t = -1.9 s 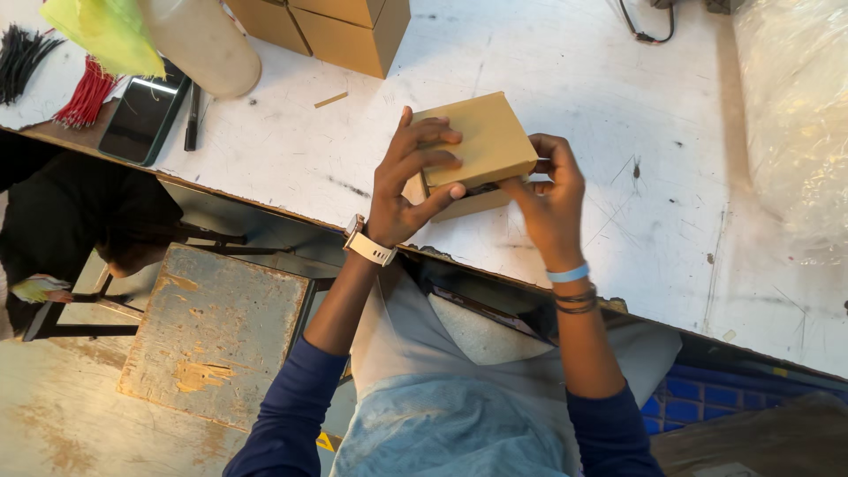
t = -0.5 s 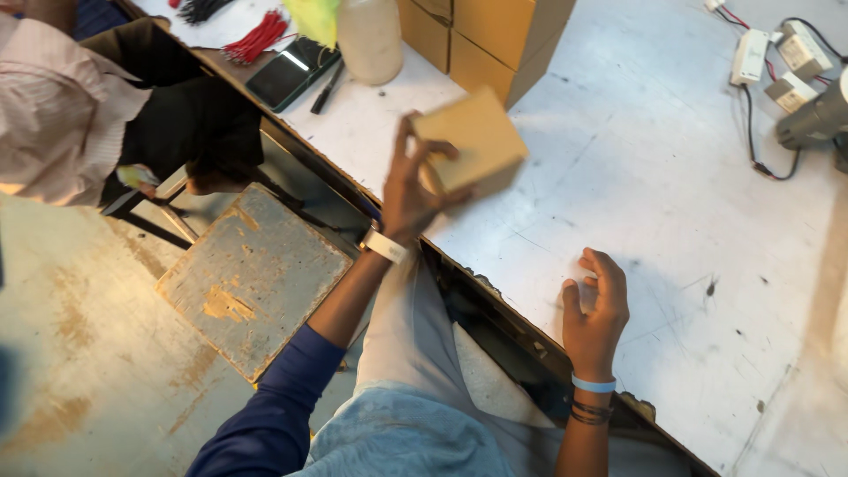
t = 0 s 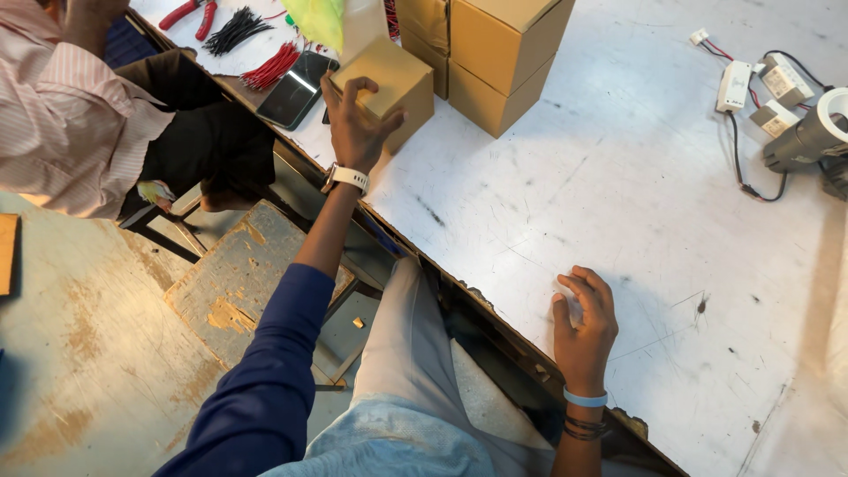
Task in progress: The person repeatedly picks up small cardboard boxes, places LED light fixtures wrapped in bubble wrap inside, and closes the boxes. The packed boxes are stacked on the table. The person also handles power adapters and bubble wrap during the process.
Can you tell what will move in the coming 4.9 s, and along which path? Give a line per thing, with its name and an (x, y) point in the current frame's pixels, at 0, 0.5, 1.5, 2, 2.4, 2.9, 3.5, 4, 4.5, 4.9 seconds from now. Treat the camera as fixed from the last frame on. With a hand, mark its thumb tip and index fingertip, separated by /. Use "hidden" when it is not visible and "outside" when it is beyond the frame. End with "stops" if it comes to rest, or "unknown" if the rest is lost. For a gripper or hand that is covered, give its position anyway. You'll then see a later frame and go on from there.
small brown cardboard box: (387, 93) (394, 78) (407, 78) (415, 77) stops
small brown cardboard box: hidden hidden hidden hidden (631, 267) (654, 260) (621, 308) (628, 296) (627, 264) (608, 247)
left hand: (405, 115)/(371, 89) (414, 96)/(379, 67) (593, 304)/(600, 277) (586, 304)/(593, 277) (566, 246)/(582, 212) (663, 252)/(665, 206) (679, 282)/(662, 250) (645, 191)/(649, 206) (580, 223)/(590, 169) (584, 232)/(597, 155)
right hand: (559, 296)/(561, 279) (560, 295)/(561, 280) outside unknown

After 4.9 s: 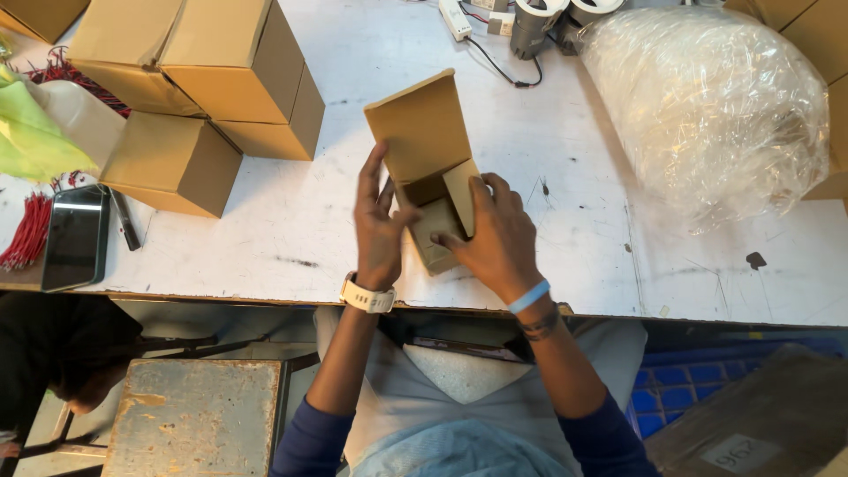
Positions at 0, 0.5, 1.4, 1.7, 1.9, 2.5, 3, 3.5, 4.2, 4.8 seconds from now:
small brown cardboard box: (440, 212) (428, 206) (414, 198) (383, 195) (386, 196) (379, 182) (387, 187) stops
LED downlight with wired driver: (535, 23) (535, 23) (543, 104) (522, 160) (530, 163) stops
clear plastic bag: hidden hidden hidden hidden hidden hidden (638, 312) (547, 301) (549, 329) (515, 185)
left hand: (415, 211)/(383, 146) (366, 231)/(366, 195) (423, 264)/(369, 204) (406, 266)/(382, 232) (405, 264)/(363, 219) (384, 255)/(320, 202) (473, 334)/(439, 289) (491, 271)/(502, 265) (512, 296)/(532, 300) (477, 157)/(479, 165)
right hand: (447, 227)/(472, 184) (487, 187)/(485, 168) (490, 206)/(484, 194) (473, 267)/(460, 238) (599, 240)/(609, 225) (768, 194)/(807, 193) (698, 291)/(720, 307) (594, 274)/(602, 263) (623, 264)/(606, 279) (540, 152)/(537, 158)

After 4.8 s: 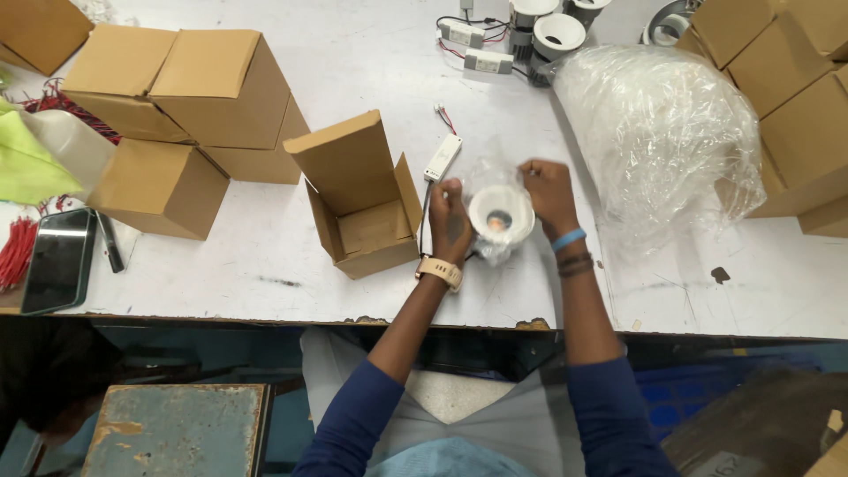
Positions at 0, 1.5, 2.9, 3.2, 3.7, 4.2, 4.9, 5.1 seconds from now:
LED downlight with wired driver: (500, 216) (572, 291) (365, 198) (378, 203) (369, 204) (375, 212) (367, 218) (362, 224)
clear plastic bag: (496, 205) (592, 279) (342, 198) (360, 202) (346, 200) (361, 210) (360, 217) (361, 221)
left hand: (459, 180)/(461, 187) (485, 201)/(484, 178) (317, 208)/(309, 192) (318, 215)/(309, 195) (324, 218)/(315, 199) (327, 224)/(317, 203) (333, 217)/(313, 191) (341, 217)/(315, 169)
right hand: (519, 175)/(515, 180) (610, 270)/(548, 244) (372, 200)/(362, 140) (391, 215)/(376, 159) (383, 208)/(385, 167) (394, 233)/(401, 182) (382, 233)/(374, 228) (406, 227)/(395, 219)

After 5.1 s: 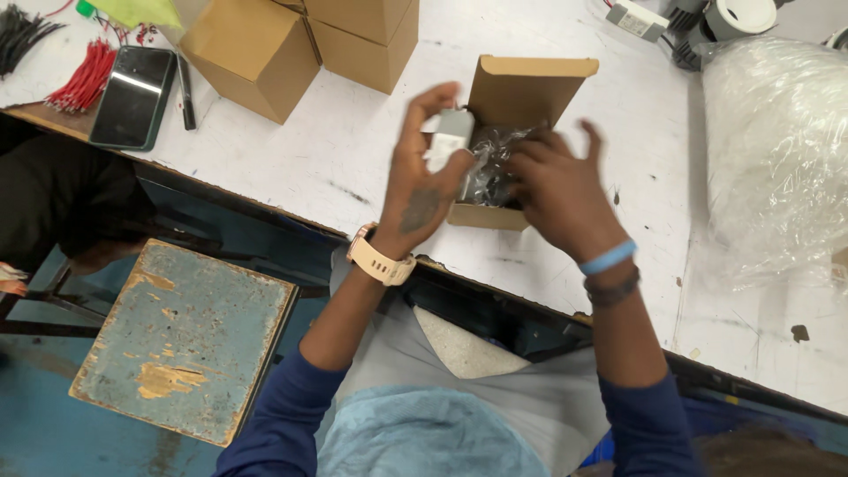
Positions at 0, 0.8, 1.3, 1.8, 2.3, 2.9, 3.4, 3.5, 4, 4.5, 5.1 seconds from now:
small brown cardboard box: (497, 166) (512, 164) (507, 163) (512, 180) (501, 181) (530, 199) (530, 192) (526, 189) (569, 167) (582, 159) (579, 144)
LED downlight with wired driver: (493, 170) (506, 166) (485, 169) (493, 182) (496, 187) (533, 199) (533, 199) (533, 199) hidden hidden hidden
clear plastic bag: (493, 166) (506, 166) (485, 169) (493, 185) (496, 186) (534, 202) (534, 202) (534, 202) hidden hidden hidden
left hand: (465, 154)/(456, 90) (468, 148)/(464, 92) (472, 136)/(470, 104) (471, 149)/(478, 137) (468, 142)/(465, 106) (512, 163)/(519, 110) (523, 181)/(502, 97) (519, 177)/(488, 93) (522, 219)/(530, 171) (527, 215)/(530, 192) (524, 202)/(529, 187)
right hand: (517, 185)/(509, 173) (507, 147)/(504, 117) (511, 155)/(498, 140) (507, 171)/(491, 131) (535, 212)/(524, 194) (566, 238)/(554, 220) (551, 238)/(549, 223) (566, 219)/(573, 197) (581, 205)/(587, 190) (590, 202)/(601, 196) (588, 191)/(599, 185)

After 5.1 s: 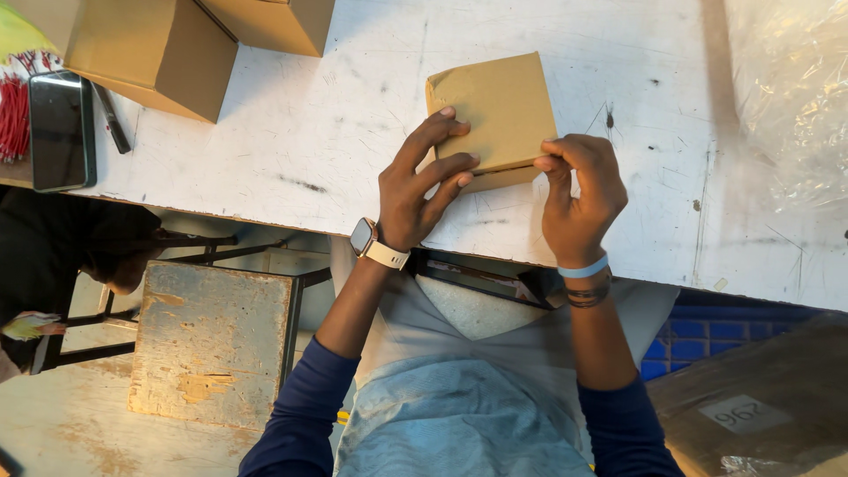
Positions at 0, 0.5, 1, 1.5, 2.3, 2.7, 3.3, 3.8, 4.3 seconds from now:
small brown cardboard box: (492, 119) (493, 119) (409, 144) (92, 39) (84, 26) stops
left hand: (474, 179)/(474, 162) (487, 199)/(474, 167) (426, 207)/(371, 146) (121, 33)/outside (176, 139)/(63, 91) outside outside outside/(290, 398) outside/(56, 323)
right hand: (545, 149)/(554, 142) (535, 174)/(548, 155) (562, 177)/(574, 157) (539, 177)/(540, 180) (537, 170)/(545, 174) (529, 166)/(536, 166) (529, 179)/(536, 172) (532, 178)/(538, 172) (531, 188)/(535, 183)

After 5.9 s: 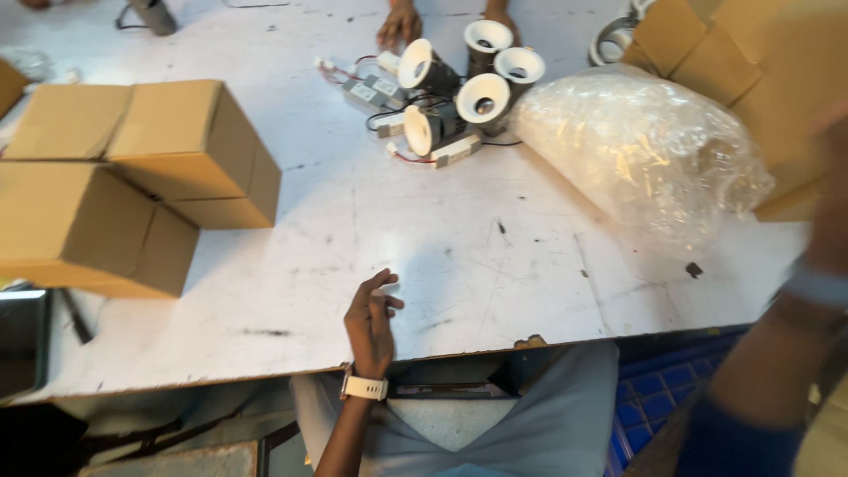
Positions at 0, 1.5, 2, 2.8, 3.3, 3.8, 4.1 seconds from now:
small brown cardboard box: hidden (449, 280) (425, 276) (423, 250) (366, 257) (321, 239) (301, 232)
LED downlight with wired driver: (432, 129) (432, 129) (432, 129) (432, 129) (432, 129) (386, 172) (351, 267)
left hand: (375, 289)/(385, 271) (479, 265)/(475, 225) (382, 248)/(346, 204) (371, 279)/(361, 239) (398, 308)/(307, 254) (363, 278)/(269, 266) (335, 279)/(259, 274)
right hand: (730, 124)/(830, 93) (439, 334)/(498, 244) (408, 331)/(470, 267) (480, 240)/(471, 228) (431, 214)/(422, 197) (405, 179)/(390, 139) (405, 266)/(390, 221)

